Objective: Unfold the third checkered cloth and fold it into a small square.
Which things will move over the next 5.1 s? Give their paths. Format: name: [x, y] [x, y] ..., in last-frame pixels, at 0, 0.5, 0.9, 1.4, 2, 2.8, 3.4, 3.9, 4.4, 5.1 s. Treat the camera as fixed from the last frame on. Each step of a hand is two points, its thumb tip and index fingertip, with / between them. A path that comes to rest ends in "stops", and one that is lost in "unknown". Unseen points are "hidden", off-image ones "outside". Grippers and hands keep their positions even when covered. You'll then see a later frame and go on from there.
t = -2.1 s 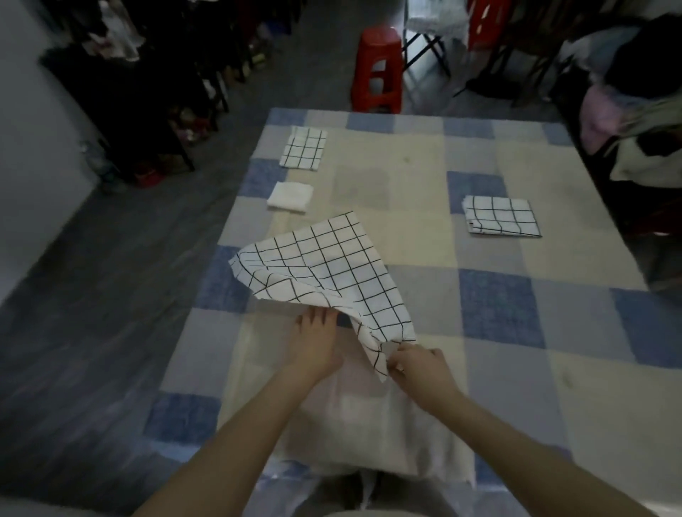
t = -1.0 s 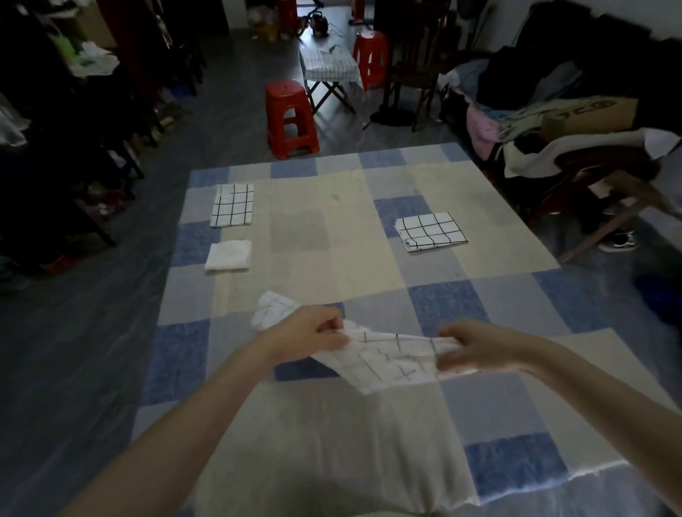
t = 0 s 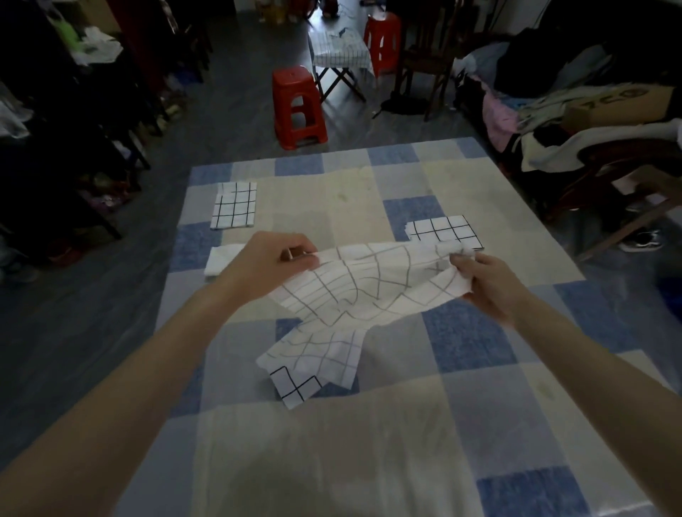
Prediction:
white checkered cloth: [346, 304] [366, 348] [354, 399] [348, 365] [349, 344] [362, 343] [368, 353] [370, 366] [367, 372] [367, 372]
left hand: [316, 261]/[315, 261] [293, 342]/[299, 353] [297, 327]/[300, 343] [305, 266]/[306, 268] [351, 313]/[347, 290] [361, 365]/[365, 337] [326, 411]/[332, 381] [334, 428]/[332, 397] [368, 381]/[368, 355] [361, 317]/[360, 292]
right hand: [447, 258]/[439, 261] [464, 334]/[445, 325] [477, 336]/[473, 337] [420, 295]/[432, 303] [408, 287]/[409, 292] [447, 399]/[460, 392] [456, 416]/[460, 410] [477, 459]/[486, 428] [399, 390]/[403, 359] [369, 307]/[370, 284]

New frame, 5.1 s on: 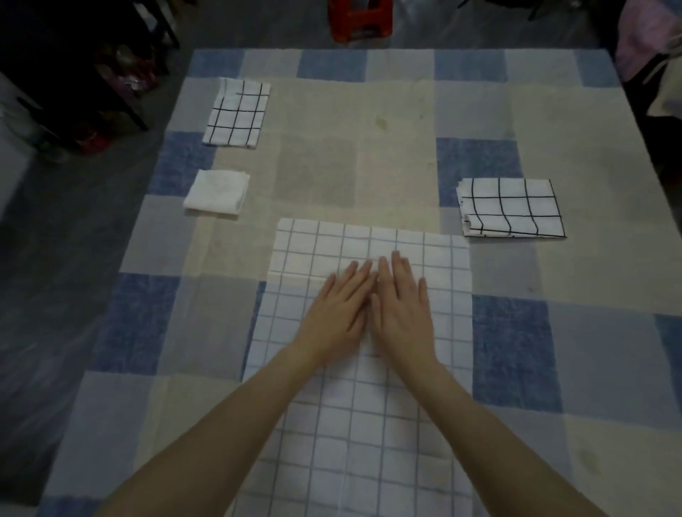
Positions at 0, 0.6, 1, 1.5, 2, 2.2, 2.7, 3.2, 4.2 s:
white checkered cloth: [360, 368] [360, 368] [360, 368] [360, 368] [353, 377] [351, 377] [349, 373] [371, 424] [380, 360]
left hand: [364, 304]/[371, 269] [346, 319]/[347, 281] [257, 404]/[266, 364] outside/[285, 458] [247, 507]/[255, 490] [250, 486]/[243, 491] [253, 490]/[259, 477] [253, 449]/[243, 459] [313, 325]/[313, 296]
right hand: [378, 295]/[386, 261] [411, 308]/[426, 272] [439, 421]/[450, 379] [384, 505]/[389, 452] outside/[373, 491] outside/[357, 516] outside [477, 510]/[470, 503] [458, 318]/[465, 283]

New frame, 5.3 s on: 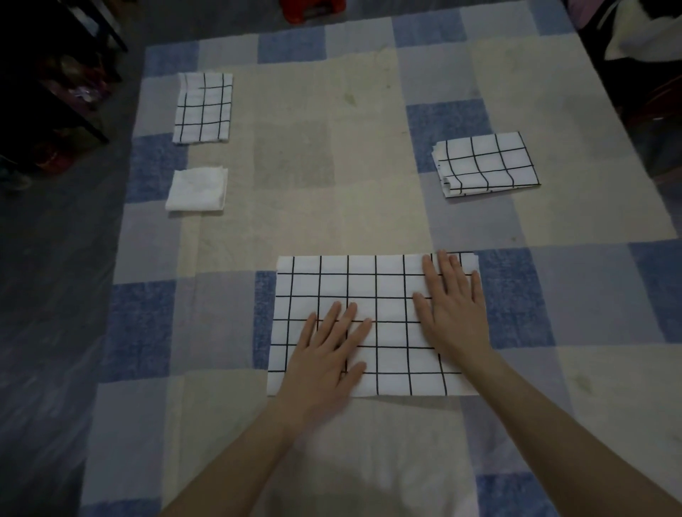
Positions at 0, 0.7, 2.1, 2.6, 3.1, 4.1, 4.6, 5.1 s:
left hand: [361, 358]/[363, 318] [357, 373]/[357, 326] [317, 387]/[315, 347] [322, 385]/[317, 343] [339, 397]/[318, 346] [308, 349]/[287, 312] [381, 372]/[370, 330] [380, 369]/[373, 333]
right hand: [421, 293]/[433, 257] [358, 355]/[361, 318] [460, 359]/[464, 322] [356, 361]/[359, 324] [486, 378]/[493, 340] [467, 334]/[485, 299] [458, 301]/[480, 302] [454, 320]/[480, 328]

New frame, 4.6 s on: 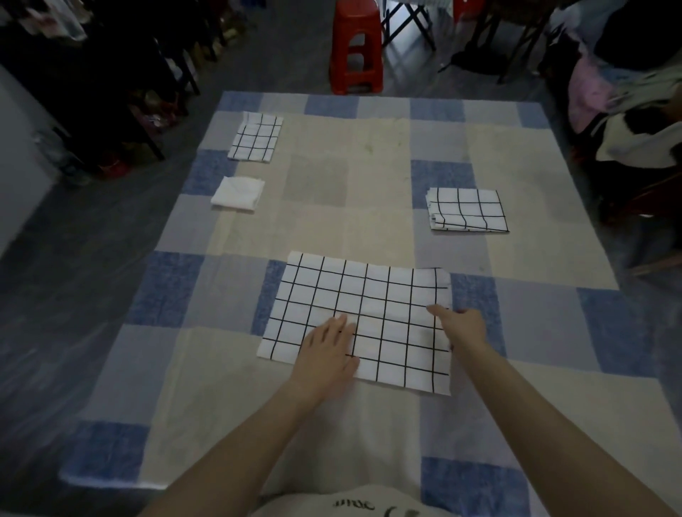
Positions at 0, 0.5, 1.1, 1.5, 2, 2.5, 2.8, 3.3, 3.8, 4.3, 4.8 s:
white checkered cloth: [360, 320] [357, 320] [367, 310] [373, 324] [364, 359] [355, 376] [359, 335] [361, 337] [371, 285] [382, 317] [381, 324]
left hand: [355, 353]/[352, 318] [355, 349]/[354, 321] [349, 363]/[352, 310] [323, 341]/[347, 299] [346, 347]/[366, 315] [319, 334]/[332, 298] [290, 318]/[302, 327] [307, 297]/[315, 314] [309, 237]/[313, 244] [320, 320]/[305, 332] [320, 317]/[316, 328]
right hand: [428, 306]/[448, 314] [422, 320]/[441, 327] [440, 289]/[427, 288] [444, 374]/[436, 370] [387, 295]/[383, 317] [375, 318]/[375, 316] [408, 323]/[410, 308] [414, 311]/[426, 336] [440, 258]/[443, 248] [447, 359]/[452, 345] [416, 334]/[413, 318]

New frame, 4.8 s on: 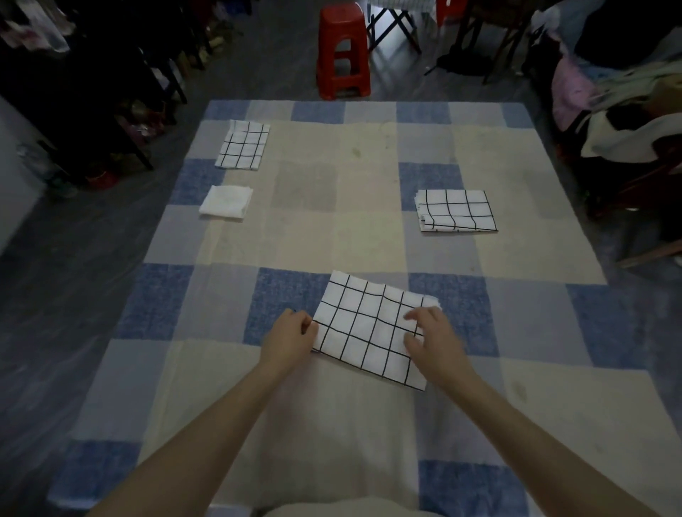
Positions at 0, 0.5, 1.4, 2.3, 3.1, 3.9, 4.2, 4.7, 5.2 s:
white checkered cloth: [373, 328] [375, 319] [375, 319] [375, 319] [373, 324] [352, 304] [359, 269] [365, 335] [368, 336]
left hand: [312, 323]/[309, 334] [309, 326]/[303, 325] [364, 339]/[359, 300] [330, 324]/[330, 297] [336, 334]/[329, 342] [332, 282]/[344, 268] [314, 241]/[320, 245] [316, 327]/[313, 314] [322, 349]/[335, 322]
right hand: [408, 336]/[405, 320] [353, 329]/[360, 302] [414, 335]/[431, 307] [404, 347]/[417, 316] [404, 348]/[418, 315] [392, 290]/[379, 300] [397, 270]/[406, 253] [401, 358]/[408, 332] [411, 353]/[412, 322]

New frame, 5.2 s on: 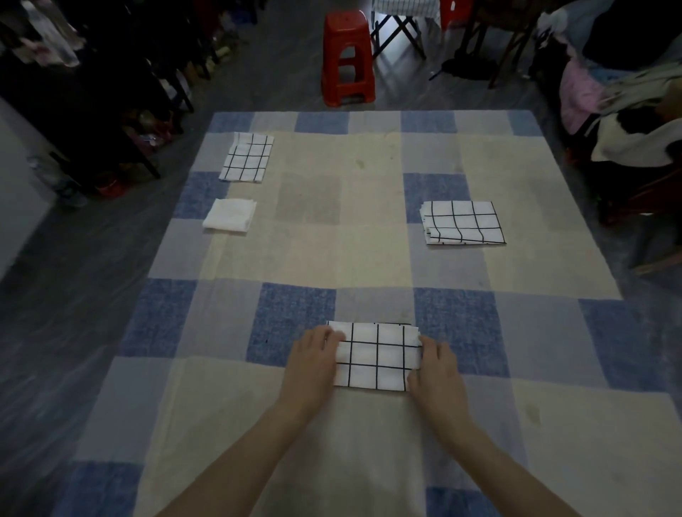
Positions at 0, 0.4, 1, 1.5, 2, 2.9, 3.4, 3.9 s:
white checkered cloth: [373, 356] [374, 352] [374, 352] [372, 351] [364, 349] [167, 388] [164, 392] [159, 393]
white checkered cloth: [461, 223] [461, 223] [461, 223] [455, 222] [446, 217] [224, 281] [214, 284] [204, 283]
left hand: [326, 367]/[340, 341] [355, 366]/[363, 347] [359, 368]/[364, 357] [349, 367]/[322, 359] [335, 353]/[331, 347] [135, 403]/[136, 395] [146, 400]/[147, 394] [143, 410]/[136, 372]
right hand: [418, 373]/[418, 341] [362, 366]/[365, 339] [479, 265]/[492, 263] [484, 240]/[511, 239] [471, 232]/[480, 229] [196, 249]/[193, 259] [187, 263]/[180, 260] [185, 265]/[179, 240]

